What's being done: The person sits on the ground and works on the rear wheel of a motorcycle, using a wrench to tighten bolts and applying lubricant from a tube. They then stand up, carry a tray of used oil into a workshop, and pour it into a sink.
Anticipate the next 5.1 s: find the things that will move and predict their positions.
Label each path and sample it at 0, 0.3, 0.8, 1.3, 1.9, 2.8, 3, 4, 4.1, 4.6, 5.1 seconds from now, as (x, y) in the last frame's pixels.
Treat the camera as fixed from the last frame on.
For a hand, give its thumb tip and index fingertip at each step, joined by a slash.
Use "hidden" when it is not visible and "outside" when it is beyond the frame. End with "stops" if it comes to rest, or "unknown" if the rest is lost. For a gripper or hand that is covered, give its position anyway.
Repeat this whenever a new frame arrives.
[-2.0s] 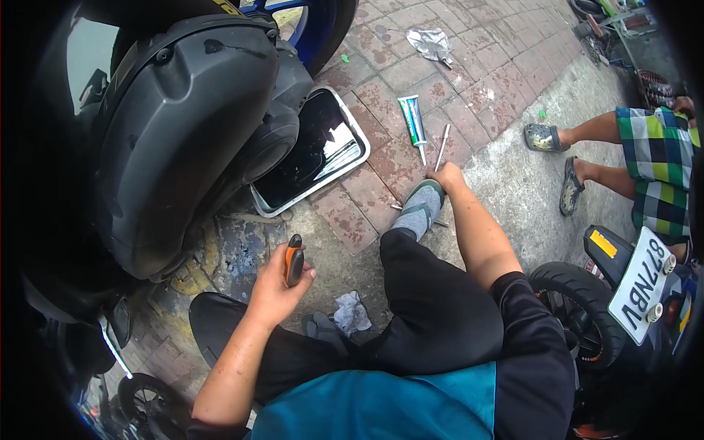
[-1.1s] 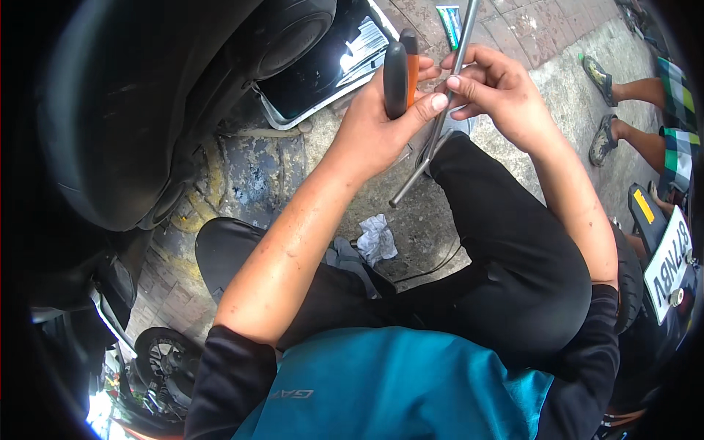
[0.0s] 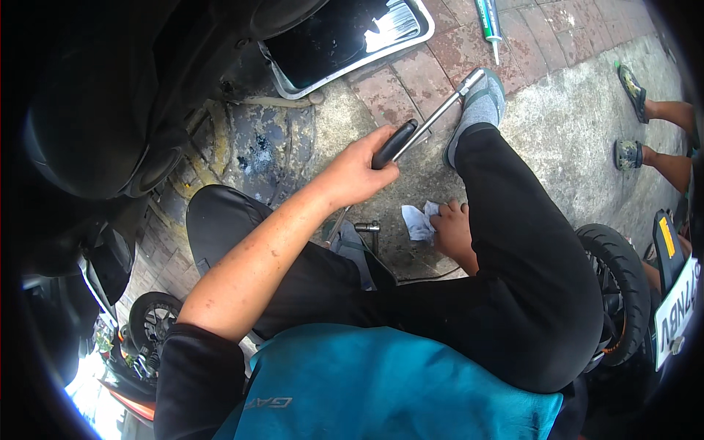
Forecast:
orange and black handled pliers: (394, 144) (395, 143) (385, 163) (406, 151) (421, 111) (383, 121) (388, 99) (329, 125) stops
metal T-handle socket wrench: (416, 134) (415, 137) (406, 153) (430, 140) (452, 107) (418, 107) (426, 71) (358, 92) (357, 89) (354, 96) (351, 100)
ratchet wrench with socket: (372, 233) (371, 230) (406, 237) (596, 194) (532, 79) (464, 63) (466, 31) (383, 20) (383, 19) (369, 27) (356, 28)
crumpled white rag: (420, 221) (447, 241) (447, 241) (447, 241) (447, 241) (578, 94) (463, 101) (364, 139) stops
left hand: (397, 167)/(400, 136) (398, 165)/(398, 134) (396, 188)/(394, 167) (417, 176)/(411, 149) (434, 149)/(440, 117) (404, 149)/(413, 126) (420, 127)/(422, 108) (367, 133)/(365, 132) (365, 130)/(363, 129) (362, 138)/(360, 135) (362, 138)/(360, 135)
right hand: (434, 238)/(435, 231) (385, 248)/(386, 234) (397, 241)/(396, 231) (561, 194)/(568, 189) (531, 105)/(528, 82) (537, 116)/(541, 105) (451, 101)/(436, 84) outside/(401, 2) outside/(400, 2) (391, 10)/(395, 6) (387, 14)/(384, 7)

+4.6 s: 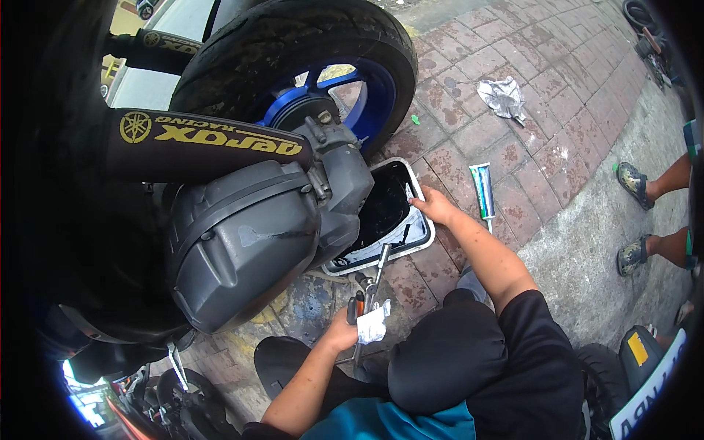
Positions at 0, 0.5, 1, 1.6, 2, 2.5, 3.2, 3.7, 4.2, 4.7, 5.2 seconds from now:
orange and black handled pliers: (355, 308) (357, 308) (355, 307) (360, 310) (367, 305) (383, 290) hidden hidden hidden hidden hidden
metal T-handle socket wrench: (375, 288) (373, 290) (372, 288) (381, 292) (391, 290) (411, 273) hidden hidden hidden hidden hidden
ratchet wrench with socket: (366, 285) (364, 284) (365, 284) (374, 288) (385, 282) (406, 264) hidden hidden hidden hidden hidden
crumpled white rag: (373, 322) (376, 323) (373, 322) (369, 326) (365, 322) (378, 310) (533, 319) hidden hidden outside outside
white-rimmed oil drain pan: (380, 217) (375, 217) (377, 220) (410, 221) (443, 207) (517, 186) hidden hidden hidden hidden hidden
left hand: (378, 318)/(378, 314) (378, 317)/(379, 314) (378, 315)/(378, 311) (383, 322)/(383, 317) (391, 319)/(390, 314) (414, 311)/(412, 300) unknown
right hand: (408, 201)/(414, 192) (405, 207)/(405, 194) (409, 211)/(407, 200) (455, 224)/(453, 213) (489, 226)/(489, 217) (555, 236)/(552, 229) unknown

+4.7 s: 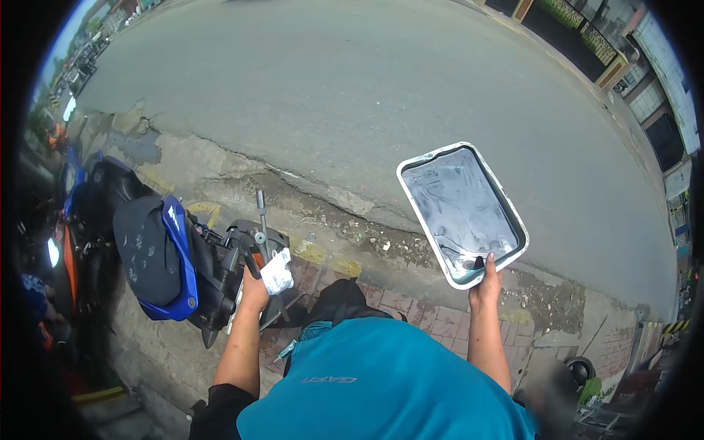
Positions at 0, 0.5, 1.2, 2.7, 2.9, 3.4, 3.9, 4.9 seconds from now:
orange and black handled pliers: (253, 264) (216, 205) (170, 178) (126, 158) (106, 151) (101, 147) (78, 159) (44, 182)
metal T-handle socket wrench: (265, 242) (220, 184) (167, 169) (126, 157) (106, 150) (101, 147) (79, 158) (42, 185)
ratchet wrench with socket: (260, 238) (213, 184) (161, 172) hidden hidden hidden (77, 161) (42, 186)
crumpled white rag: (277, 273) (235, 204) (182, 167) (131, 151) (111, 145) (105, 142) (82, 154) (45, 179)
white-rimmed oil drain pan: (462, 214) (357, 107) (211, 73) (117, 79) (112, 84) (95, 99) (78, 121) (52, 172)
left hand: (276, 261)/(276, 256) (232, 193)/(233, 193) (176, 163)/(179, 165) (128, 151)/(129, 156) (109, 145)/(109, 148) (103, 142)/(103, 146) (81, 153)/(81, 157) (43, 182)/(44, 183)
right hand: (490, 254)/(492, 248) (391, 120)/(395, 121) (234, 60)/(239, 64) (125, 67)/(129, 69) (119, 72)/(123, 73) (101, 88)/(103, 89) (83, 110)/(85, 111) (54, 160)/(55, 162)

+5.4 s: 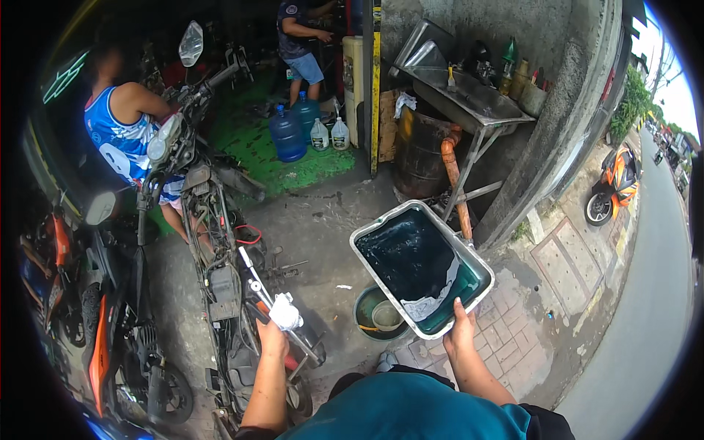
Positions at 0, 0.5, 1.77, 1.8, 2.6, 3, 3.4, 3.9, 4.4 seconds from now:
orange and black handled pliers: (260, 312) (269, 216) (266, 169) (266, 167) (235, 132) (213, 114) (186, 105) (175, 106) (178, 111)
metal T-handle socket wrench: (271, 302) (280, 185) (273, 142) (274, 139) (240, 103) (219, 87) (191, 84) (176, 88) (179, 96)
ratchet wrench with socket: (255, 286) (268, 200) hidden hidden hidden hidden (183, 102) (173, 103) (177, 109)
crumpled white rag: (285, 312) (289, 194) (281, 143) (281, 141) (247, 106) (225, 89) (196, 85) (178, 92) (182, 97)
white-rimmed oil drain pan: (421, 268) (399, 204) (346, 128) (346, 126) (300, 90) (279, 81) (260, 78) (241, 75) (233, 74)
left hand: (281, 300)/(284, 300) (287, 209)/(291, 214) (277, 169)/(275, 172) (275, 168)/(273, 171) (243, 130)/(241, 133) (219, 112)/(217, 116) (191, 104)/(189, 107) (176, 106)/(172, 109) (182, 111)/(176, 114)
right hand: (458, 300)/(459, 293) (428, 226)/(433, 224) (370, 131)/(376, 135) (367, 129)/(373, 132) (319, 86)/(323, 90) (293, 76)/(298, 80) (273, 71)/(277, 75) (246, 68)/(250, 74) (237, 64)/(240, 70)

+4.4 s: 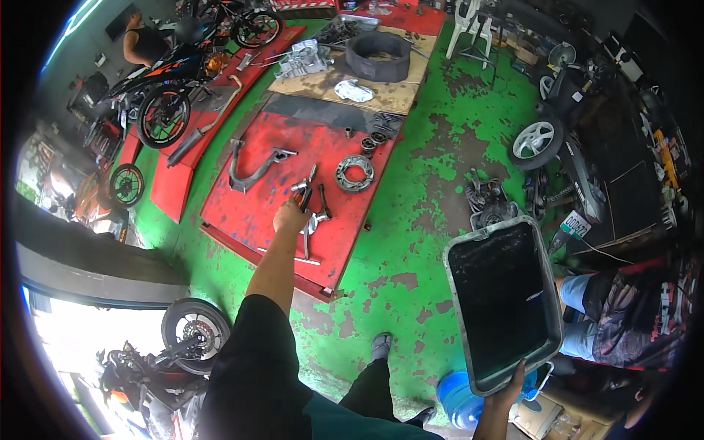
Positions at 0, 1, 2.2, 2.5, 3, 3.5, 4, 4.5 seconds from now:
metal T-handle socket wrench: (304, 203) (325, 266) hidden hidden hidden hidden hidden hidden
crumpled white rag: (316, 221) (330, 262) hidden hidden hidden hidden hidden hidden
white-rimmed oil drain pan: (503, 304) (523, 397) outside outside outside outside hidden outside
left hand: (310, 216)/(293, 205) (404, 346)/(414, 329) outside outside unknown
right hand: (525, 363)/(517, 349) outside/(503, 437) outside outside outside outside unknown

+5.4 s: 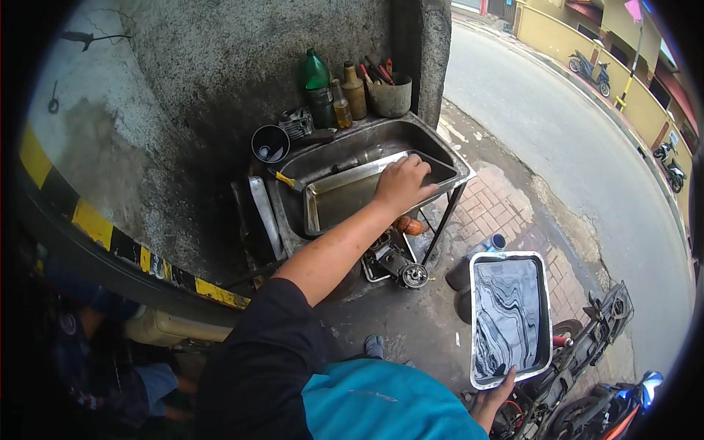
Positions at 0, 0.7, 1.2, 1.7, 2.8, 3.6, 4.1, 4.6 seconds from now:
white-rimmed oil drain pan: (510, 318) (517, 310) (508, 306) (510, 306) (456, 305) (296, 252) (279, 201) (267, 182)
large steel tray: (357, 192) (317, 207) stops
smaller steel tray: (265, 214) (258, 213) (286, 171) (391, 178) (398, 176) stops
left hand: (429, 185)/(421, 171) (263, 193)/(246, 194) (301, 197)/(283, 175) (420, 190)/(420, 170) (306, 368)/(296, 354) (288, 415)/(275, 405) (295, 423)/(280, 415) (291, 420)/(277, 413)
right hand: (516, 367)/(512, 358) (524, 358)/(521, 350) (517, 355)/(516, 347) (521, 355)/(517, 347) (501, 355)/(501, 341) (354, 287)/(355, 273) (316, 219)/(329, 210) (299, 191)/(309, 187)

